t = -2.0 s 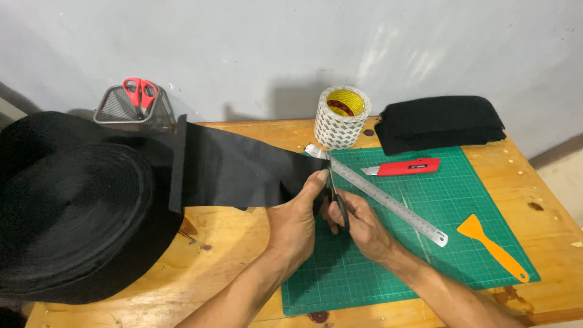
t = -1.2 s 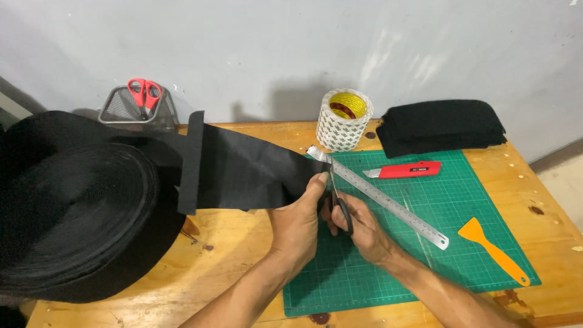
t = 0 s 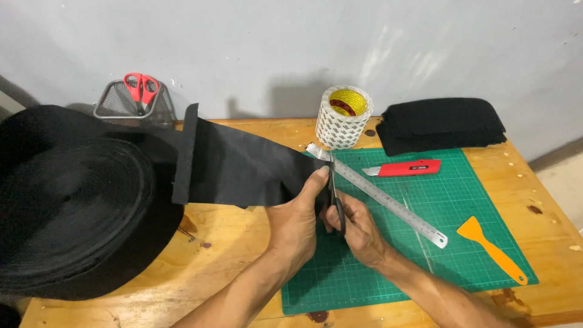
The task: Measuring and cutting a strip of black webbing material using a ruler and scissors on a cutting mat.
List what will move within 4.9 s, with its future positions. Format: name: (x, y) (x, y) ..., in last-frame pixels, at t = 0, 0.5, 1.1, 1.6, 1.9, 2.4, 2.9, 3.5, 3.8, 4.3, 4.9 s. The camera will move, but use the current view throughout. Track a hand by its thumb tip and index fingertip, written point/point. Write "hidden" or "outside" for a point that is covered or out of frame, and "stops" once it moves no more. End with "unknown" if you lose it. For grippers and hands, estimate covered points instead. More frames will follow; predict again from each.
cut strip of black webbing: (250, 167) (251, 168) (247, 168) (247, 168) (243, 167) (249, 163) (249, 158) (253, 155) (257, 150) (257, 144) (259, 139)
left hand: (328, 175)/(318, 179) (326, 173)/(318, 177) (325, 176)/(315, 174) (328, 175)/(316, 174) (326, 174)/(314, 174) (329, 178)/(319, 180) (329, 176)/(319, 183) (330, 175)/(320, 179) (329, 177)/(319, 173) (331, 175)/(312, 173) (327, 177)/(312, 167)

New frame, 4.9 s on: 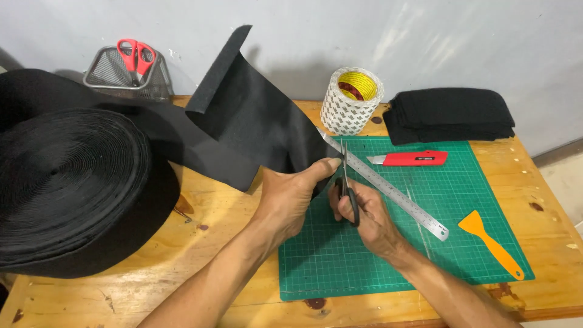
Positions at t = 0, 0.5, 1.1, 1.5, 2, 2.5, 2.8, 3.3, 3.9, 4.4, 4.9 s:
cut strip of black webbing: (264, 119) (265, 114) (265, 110) (268, 108) (269, 107) (271, 105) (271, 105) (272, 105) (250, 124) (260, 156) (257, 158)
black-handled scissors: (345, 184) (345, 185) (343, 186) (342, 187) (342, 187) (341, 189) (339, 189) (339, 191) (362, 170) (341, 183) (340, 181)
left hand: (336, 164)/(318, 153) (335, 162)/(311, 150) (331, 165)/(308, 147) (333, 166)/(311, 142) (328, 166)/(308, 140) (328, 166)/(308, 139) (324, 168)/(306, 141) (322, 169)/(305, 140) (322, 148)/(303, 130) (333, 161)/(316, 145) (335, 160)/(317, 144)
right hand: (337, 195)/(333, 215) (337, 195)/(333, 217) (335, 197)/(332, 216) (336, 198)/(333, 215) (336, 199)/(334, 217) (336, 202)/(335, 219) (334, 202)/(336, 221) (333, 204)/(341, 224) (361, 174)/(348, 201) (327, 194)/(325, 207) (327, 189)/(327, 207)

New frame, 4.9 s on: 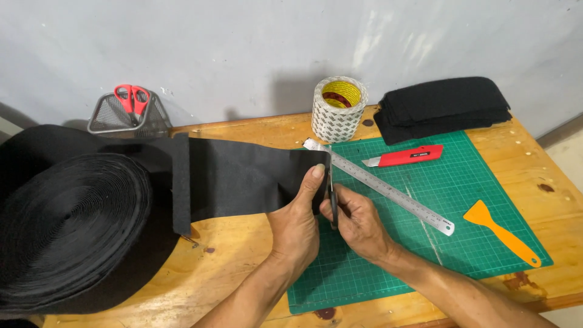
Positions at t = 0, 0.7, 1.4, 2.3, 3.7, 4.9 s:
cut strip of black webbing: (249, 179) (261, 167) (305, 173) (308, 222) (319, 231) (328, 236)
black-handled scissors: (332, 190) (355, 176) (369, 163) (349, 176) (334, 195) (333, 194)
left hand: (322, 171)/(304, 157) (325, 170)/(306, 154) (285, 151)/(263, 137) (324, 161)/(309, 161) (321, 166)/(303, 172) (319, 166)/(304, 174)
right hand: (320, 199)/(323, 216) (339, 188)/(337, 199) (355, 181)/(362, 169) (337, 192)/(341, 192) (325, 209)/(327, 223) (324, 205)/(316, 215)

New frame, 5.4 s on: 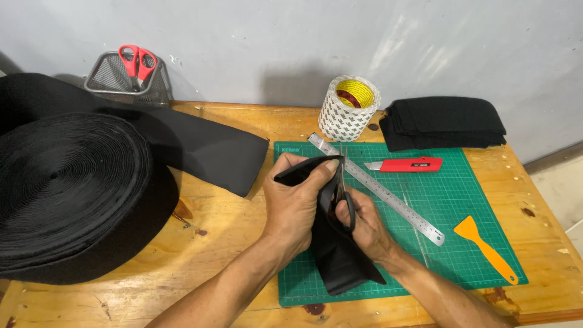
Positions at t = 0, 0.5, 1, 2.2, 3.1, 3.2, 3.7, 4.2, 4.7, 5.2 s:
cut strip of black webbing: (332, 231) (328, 233) (321, 232) (296, 233) (286, 234) stops
left hand: (333, 161)/(315, 168) (334, 161)/(315, 168) (335, 161)/(315, 167) (331, 163)/(317, 156) (329, 171)/(318, 158) (328, 171)/(319, 159) (326, 175)/(317, 162) stops
right hand: (332, 197)/(321, 209) (334, 198)/(328, 217) (334, 198)/(330, 217) (333, 200)/(328, 219) (333, 206)/(330, 222) (334, 207)/(331, 224) (333, 208)/(330, 223) (334, 211)/(336, 228) (338, 210)/(335, 228) (339, 211)/(342, 228)

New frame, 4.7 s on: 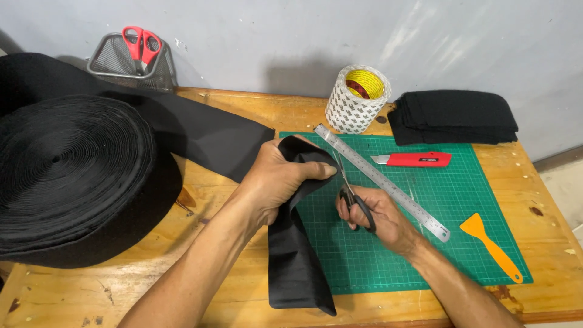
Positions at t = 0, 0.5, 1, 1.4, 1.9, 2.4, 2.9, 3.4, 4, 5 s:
cut strip of black webbing: (289, 225) (289, 223) (288, 224) (288, 224) (312, 208) (342, 219) (349, 235) (340, 213) (339, 216) (333, 238)
black-handled scissors: (349, 191) (350, 191) (350, 192) (350, 192) (365, 176) (406, 156) (402, 150) (375, 171) (371, 174) (398, 155)
left hand: (332, 172)/(325, 159) (331, 170)/(324, 157) (332, 170)/(323, 159) (331, 169)/(322, 159) (337, 140)/(325, 144) (330, 157)/(314, 167) (363, 160)/(340, 169) (338, 153)/(317, 165) (336, 154)/(312, 163) (342, 180)/(328, 181)
right hand: (346, 204)/(341, 222) (346, 205)/(347, 222) (343, 209)/(351, 223) (340, 211)/(350, 224) (359, 184)/(358, 202) (382, 171)/(383, 160) (383, 162)/(386, 158) (363, 178)/(368, 200) (362, 183)/(363, 203) (383, 172)/(383, 159)

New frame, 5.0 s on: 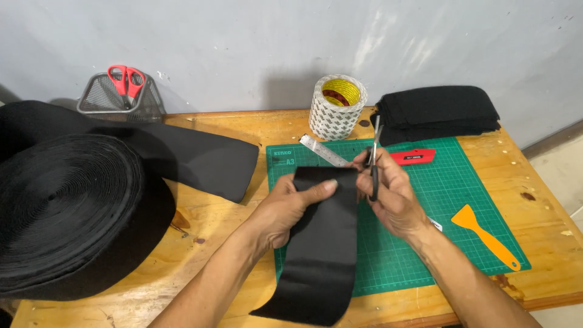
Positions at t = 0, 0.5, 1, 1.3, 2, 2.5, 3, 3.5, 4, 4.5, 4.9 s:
cut strip of black webbing: (321, 244) (309, 259) (305, 222) (297, 194) (264, 173) (233, 163) (233, 161) stops
black-handled scissors: (373, 158) (346, 174) (360, 170) (373, 160) (352, 168) (335, 188) (328, 189) stops
left hand: (324, 187)/(312, 190) (342, 223)/(334, 212) (322, 191)/(326, 194) (352, 224)/(349, 206) (333, 179)/(325, 179) (319, 160)/(292, 154) (325, 168)/(300, 162) stops
right hand: (360, 175)/(361, 162) (336, 203)/(347, 172) (343, 189)/(360, 162) (355, 173)/(380, 153) (332, 186)/(350, 168) (324, 198)/(324, 211) (318, 198)/(319, 214) (314, 196)/(315, 217) stops

